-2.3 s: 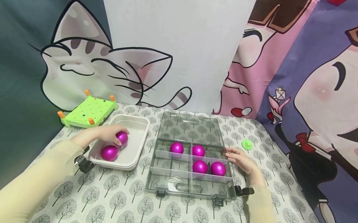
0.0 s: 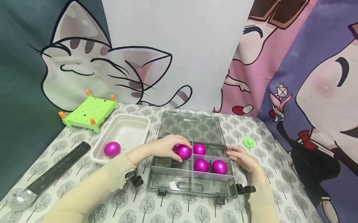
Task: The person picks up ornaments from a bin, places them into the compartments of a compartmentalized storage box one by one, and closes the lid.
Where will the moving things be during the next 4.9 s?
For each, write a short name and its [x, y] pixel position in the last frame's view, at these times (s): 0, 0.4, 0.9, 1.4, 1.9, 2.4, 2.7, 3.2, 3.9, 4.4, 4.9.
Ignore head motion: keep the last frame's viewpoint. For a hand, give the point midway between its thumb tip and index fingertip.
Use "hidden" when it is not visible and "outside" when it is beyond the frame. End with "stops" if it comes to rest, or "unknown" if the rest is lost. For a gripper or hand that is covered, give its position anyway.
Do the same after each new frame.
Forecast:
shiny magenta ball ornament: [184, 152] [184, 156] [185, 159] [184, 162] [181, 164] stops
left hand: [187, 155] [188, 160] [187, 163] [186, 163] [177, 146] [151, 132] [138, 130] [124, 139] [118, 154] [116, 156] [120, 150]

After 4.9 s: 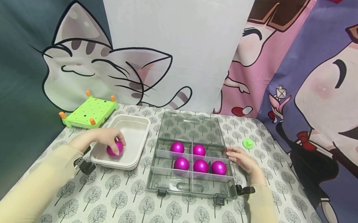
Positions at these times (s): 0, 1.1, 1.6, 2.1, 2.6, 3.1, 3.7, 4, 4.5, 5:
shiny magenta ball ornament: [115, 148] [146, 135] [161, 146] [167, 154] [168, 158] [167, 159] [163, 162] stops
left hand: [120, 150] [151, 136] [165, 151] [172, 158] [173, 162] [173, 163] [173, 161] [172, 156] [168, 136] [169, 119]

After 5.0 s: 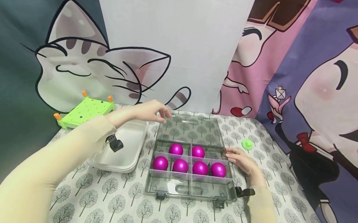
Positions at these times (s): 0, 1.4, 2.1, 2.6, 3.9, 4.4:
left hand: [168, 121] [163, 111] [162, 124] [160, 124] [158, 114] [158, 111]

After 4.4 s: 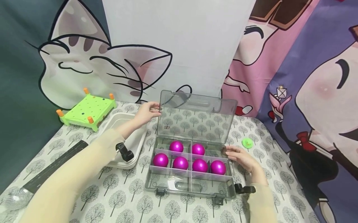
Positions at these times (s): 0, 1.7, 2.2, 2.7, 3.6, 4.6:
gray translucent compartment box with hinged lid: [191, 150] [191, 161] [193, 163] stops
left hand: [159, 109] [152, 131] [154, 142] [152, 149] [153, 157] [156, 188]

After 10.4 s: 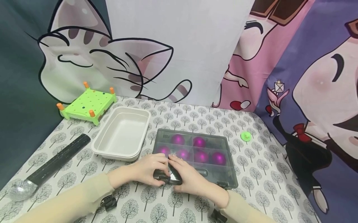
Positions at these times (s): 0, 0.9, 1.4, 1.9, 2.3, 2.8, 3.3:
left hand: [165, 181] [198, 181] [217, 186] [216, 187] [216, 188] [220, 188] [220, 189]
right hand: [170, 174] [209, 173] [222, 178] stops

